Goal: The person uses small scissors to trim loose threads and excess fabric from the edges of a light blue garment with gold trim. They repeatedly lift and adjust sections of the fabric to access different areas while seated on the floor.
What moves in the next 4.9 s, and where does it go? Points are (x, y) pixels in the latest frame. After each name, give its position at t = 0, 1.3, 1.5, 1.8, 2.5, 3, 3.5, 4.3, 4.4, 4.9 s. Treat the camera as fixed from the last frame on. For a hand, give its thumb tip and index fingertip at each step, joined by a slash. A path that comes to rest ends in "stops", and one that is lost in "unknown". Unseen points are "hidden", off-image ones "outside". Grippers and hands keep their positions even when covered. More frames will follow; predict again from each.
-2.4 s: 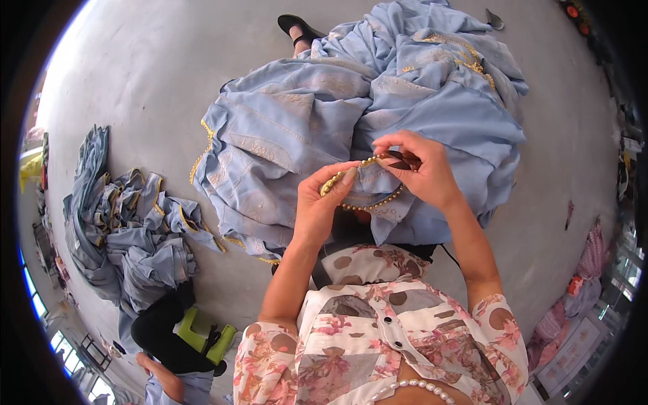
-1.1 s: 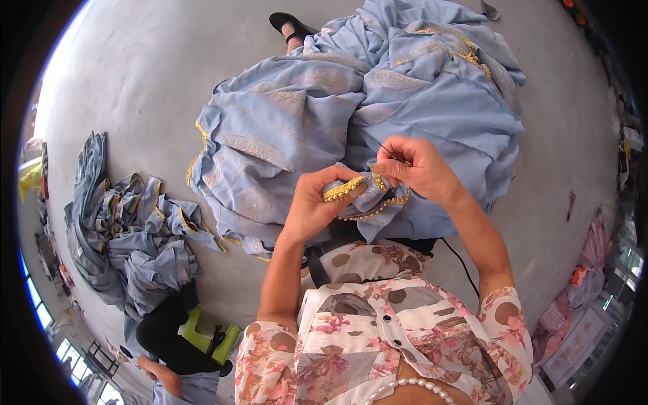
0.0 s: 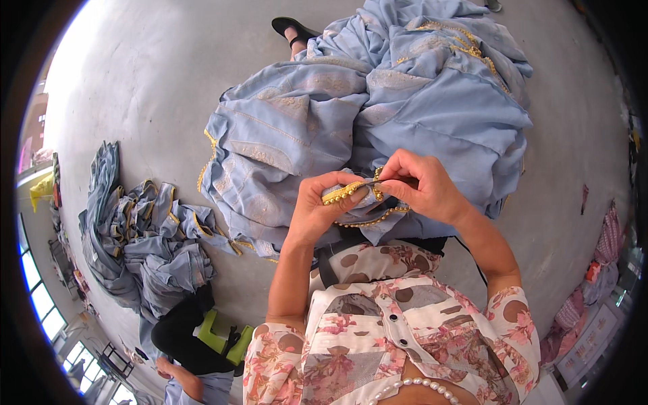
light blue garment with gold trim: (373, 127) (346, 123) (353, 117) (333, 131) (327, 139) (331, 139) (344, 131) (367, 144) (379, 133) (371, 123)
small black scissors: (390, 181) (560, 122) (512, 123) (398, 131) (369, 208) (376, 193) hidden hidden hidden (398, 166)
left hand: (362, 196)/(362, 184) (218, 124)/(219, 128) (208, 120)/(211, 123) (276, 169)/(280, 157) (303, 207)/(295, 185) (293, 220)/(284, 198) (212, 247)/(228, 227) (202, 254)/(224, 240) (249, 217)/(255, 207) (339, 217)/(332, 182)
right hand: (380, 187)/(387, 178) (550, 111)/(549, 105) (502, 108)/(499, 100) (366, 129)/(365, 105) (359, 185)/(346, 183) (374, 180)/(363, 176) (319, 242)/(309, 238) (600, 267)/(600, 267) (618, 184)/(622, 182) (392, 168)/(387, 149)

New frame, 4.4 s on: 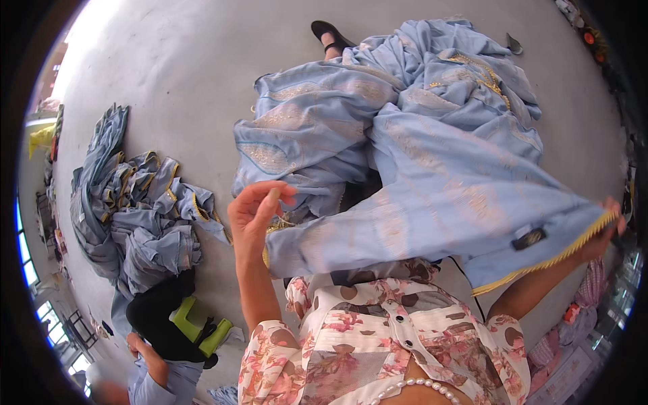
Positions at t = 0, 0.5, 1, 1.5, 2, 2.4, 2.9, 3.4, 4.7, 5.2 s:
light blue garment with gold trim: (400, 147) (398, 135) (393, 135) (399, 127) (400, 129) (404, 126) (404, 124) (405, 124) (395, 126) (403, 124)
small black scissors: hidden (421, 176) (453, 196) (436, 154) (439, 152) (432, 163) (442, 165) (432, 177) (432, 217) (423, 172)
left hand: (275, 195)/(282, 187) (352, 216)/(352, 182) (361, 160)/(370, 157) (336, 120)/(365, 121) (369, 154)/(353, 132) (387, 169)/(392, 170) (392, 170)/(392, 168) (384, 166)/(385, 163) (379, 167)/(382, 161) (391, 184)/(391, 169)
right hand: (606, 222)/(609, 221) (415, 178)/(414, 159) (415, 199)/(428, 168) (411, 156)/(408, 158) (421, 146)/(414, 154) (415, 155)/(414, 156) (411, 157)/(418, 158) (419, 177)/(424, 171) (420, 219)/(425, 207) (415, 180)/(424, 163)

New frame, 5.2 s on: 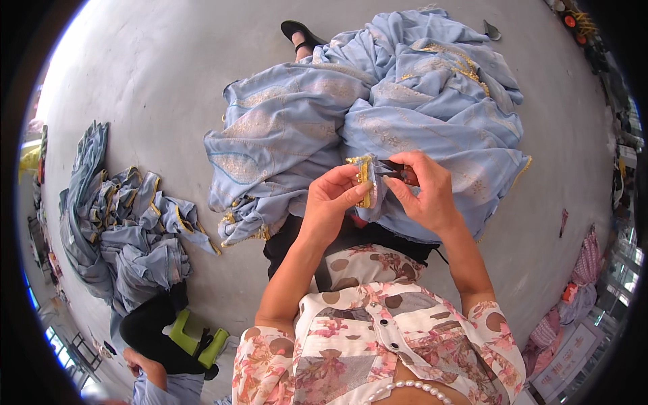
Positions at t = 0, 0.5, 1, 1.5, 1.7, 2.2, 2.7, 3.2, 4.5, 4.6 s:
light blue garment with gold trim: (370, 122) (369, 124) (367, 125) (370, 124) (369, 124) (367, 121) (362, 123) (364, 127) (360, 131) (361, 132)
small black scissors: (395, 170) (388, 179) (418, 152) (393, 170) (393, 172) (414, 180) (538, 148) (433, 125) (382, 176) (415, 155)
left hand: (362, 185)/(361, 170) (379, 196)/(379, 176) (378, 185)/(376, 170) (370, 182)/(368, 171) (374, 183)/(372, 173) (365, 180)/(371, 169) (310, 160)/(310, 152) (352, 157)/(351, 155) (358, 187)/(351, 181) (348, 198)/(342, 186)
right hand: (387, 179)/(395, 160) (377, 181)/(383, 163) (399, 150)/(399, 158) (384, 179)/(396, 163) (382, 179)/(394, 165) (401, 185)/(402, 169) (510, 131)/(514, 119) (426, 127)/(430, 120) (371, 180)/(368, 164) (388, 166)/(387, 160)

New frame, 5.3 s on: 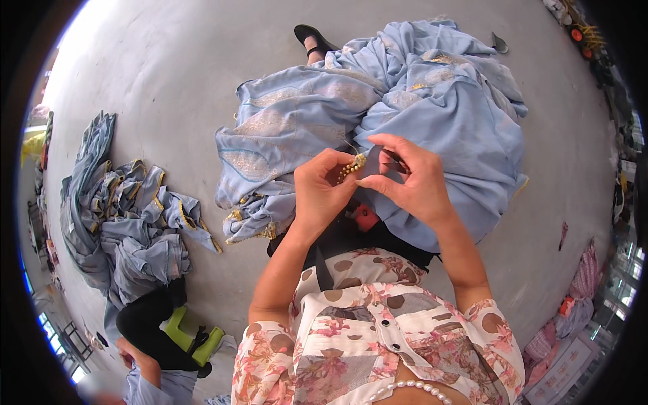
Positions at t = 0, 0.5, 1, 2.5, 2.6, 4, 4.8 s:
small black scissors: (396, 160) (408, 154) (391, 164) (393, 168) (393, 168) (373, 168) (446, 164)
left hand: (360, 171)/(354, 165) (369, 175)/(371, 164) (359, 171)/(359, 160) (344, 178)/(355, 164) (345, 178)/(355, 165) (352, 182)/(355, 171) (340, 172)/(343, 156)
right hand: (366, 173)/(374, 147) (381, 148)/(387, 155) (380, 167)/(389, 157) (382, 171)/(389, 163) (382, 172)/(388, 163) (360, 173)/(373, 163) (437, 168)/(440, 152)

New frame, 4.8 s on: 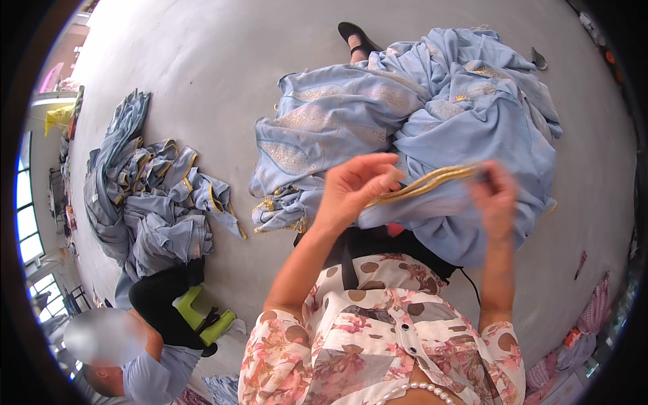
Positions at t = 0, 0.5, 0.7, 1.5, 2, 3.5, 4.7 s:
light blue garment with gold trim: (410, 137) (411, 139) (402, 139) (381, 147) (382, 143) (406, 138) (409, 138)
small black scissors: (483, 179) (557, 211) (564, 253) (378, 159) (396, 153) (378, 178) (380, 178)
left hand: (382, 174)/(385, 159) (264, 145)/(255, 142) (276, 141)/(271, 139) (366, 226)/(357, 208) (291, 182)/(284, 183) (344, 183)/(345, 168) (348, 186)/(350, 177)
right hand: (475, 182)/(479, 166) (550, 209)/(545, 201) (568, 241)/(571, 234) (366, 175)/(361, 165) (383, 159)/(383, 147) (354, 178)/(362, 171) (368, 180)/(372, 177)

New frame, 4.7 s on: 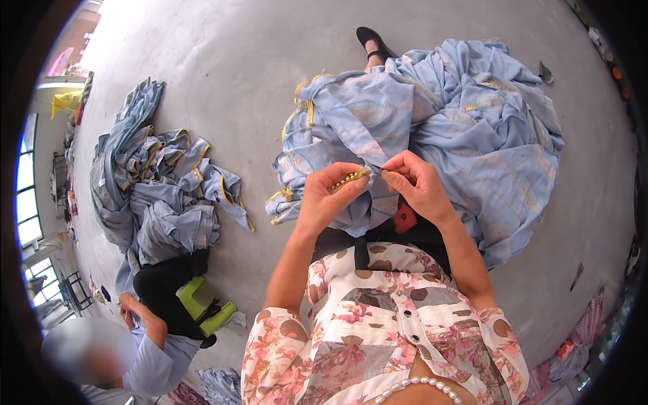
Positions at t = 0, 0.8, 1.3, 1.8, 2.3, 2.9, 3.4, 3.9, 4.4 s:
small black scissors: (393, 175) (400, 179) (400, 179) (399, 184) (397, 180) (397, 182) (402, 176) (407, 170) (415, 172)
left hand: (364, 180)/(365, 173) (371, 186)/(371, 180) (370, 188)/(370, 182) (369, 188)/(368, 186) (367, 187)/(367, 183) (371, 192)/(369, 188) (367, 190)/(366, 186) (371, 177)/(377, 175) (380, 179)/(386, 176)
right hand: (382, 176)/(385, 174) (384, 178)/(392, 172) (381, 181)/(388, 177) (382, 183)/(391, 180) (382, 182)/(387, 179) (383, 185)/(394, 178) (394, 167)/(401, 159) (379, 168)/(385, 167) (391, 168)/(396, 168)

